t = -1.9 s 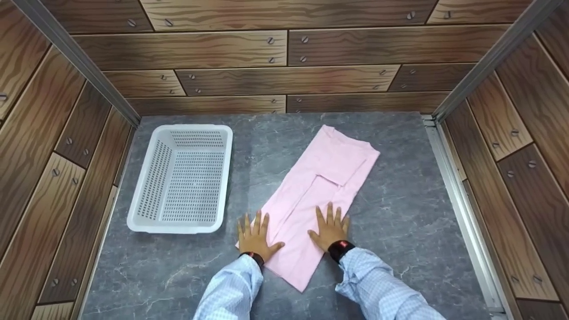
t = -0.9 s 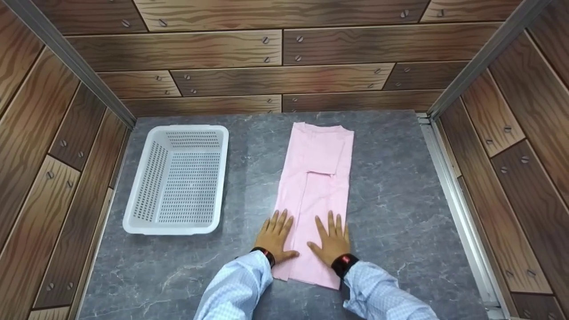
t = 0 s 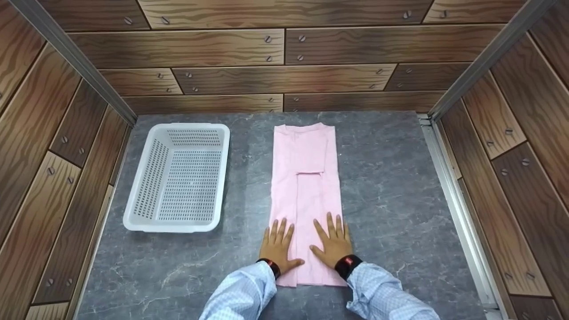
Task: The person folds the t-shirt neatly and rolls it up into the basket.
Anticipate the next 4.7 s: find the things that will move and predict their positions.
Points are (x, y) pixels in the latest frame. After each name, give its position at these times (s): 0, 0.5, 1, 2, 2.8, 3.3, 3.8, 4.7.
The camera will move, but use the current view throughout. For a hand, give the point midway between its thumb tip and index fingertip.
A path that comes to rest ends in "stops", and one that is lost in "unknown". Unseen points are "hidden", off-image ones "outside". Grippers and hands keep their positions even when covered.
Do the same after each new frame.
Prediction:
pink t-shirt: (306, 203) (305, 192) (305, 192) (305, 193) (304, 203) (304, 186) (304, 182) (302, 182)
left hand: (306, 245) (305, 232) (278, 219) (279, 252) (279, 263) (277, 223) (279, 207) (281, 214)
right hand: (321, 235) (319, 224) (346, 210) (345, 262) (347, 269) (347, 224) (341, 206) (334, 215)

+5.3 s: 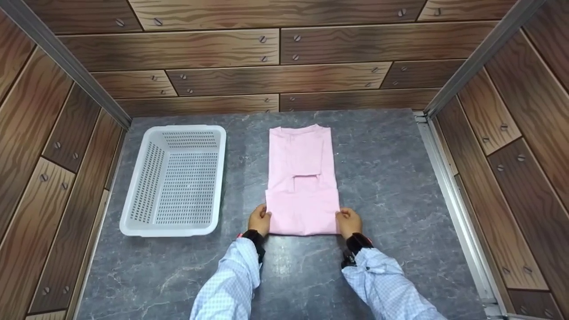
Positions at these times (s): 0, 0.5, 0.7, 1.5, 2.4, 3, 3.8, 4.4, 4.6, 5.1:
pink t-shirt: (301, 182) (301, 186) (301, 190) (300, 197) (300, 212) (300, 213) (301, 214) (301, 211) stops
left hand: (278, 212) (277, 222) (278, 225) (292, 233) (287, 253) (285, 265) (281, 259) (283, 245) (283, 249) (279, 231)
right hand: (345, 215) (345, 221) (346, 224) (332, 226) (342, 241) (341, 256) (348, 256) (348, 242) (349, 236) (347, 224)

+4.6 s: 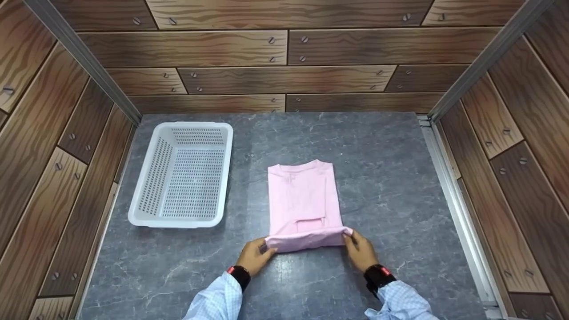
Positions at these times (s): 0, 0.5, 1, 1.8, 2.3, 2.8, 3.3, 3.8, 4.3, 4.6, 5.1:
pink t-shirt: (304, 207) (304, 205) (303, 207) (303, 213) (304, 214) (304, 214) (304, 214) (304, 215) (302, 221) stops
left hand: (286, 245) (282, 227) (279, 224) (279, 227) (279, 221) (300, 229) (300, 231) (277, 229) (277, 246) (277, 246) (282, 250)
right hand: (350, 234) (349, 223) (346, 228) (344, 230) (346, 220) (321, 228) (320, 229) (348, 222) (350, 237) stops

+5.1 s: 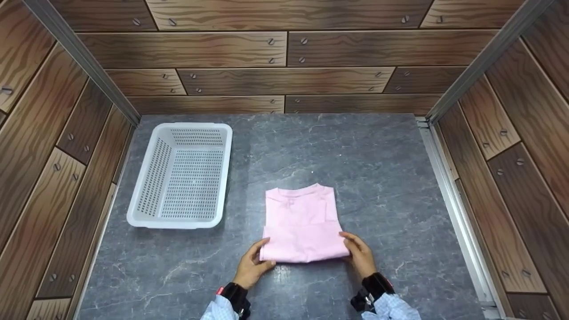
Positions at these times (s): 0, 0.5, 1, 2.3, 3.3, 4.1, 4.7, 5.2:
pink t-shirt: (303, 226) (300, 215) (301, 223) (298, 226) (300, 227) (294, 224) (272, 194) (228, 185)
left hand: (281, 251) (277, 236) (276, 236) (283, 227) (276, 231) (269, 223) (245, 197) (201, 188)
right hand: (349, 237) (347, 233) (350, 229) (335, 220) (343, 223) (336, 223) (316, 193) (275, 182)

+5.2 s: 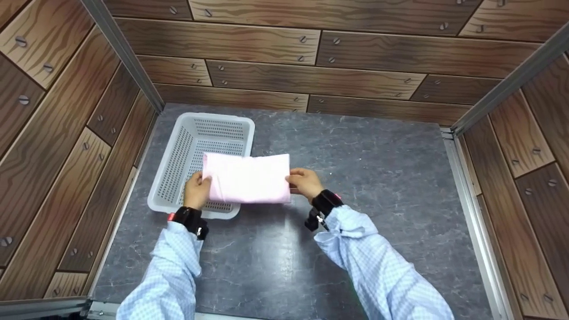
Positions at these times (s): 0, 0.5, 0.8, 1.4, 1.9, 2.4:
pink t-shirt: (247, 179) (216, 179) (210, 180) (204, 182) stops
left hand: (220, 179) (192, 180) (182, 183) stops
right hand: (294, 180) (264, 179) (258, 180) (250, 182) stops

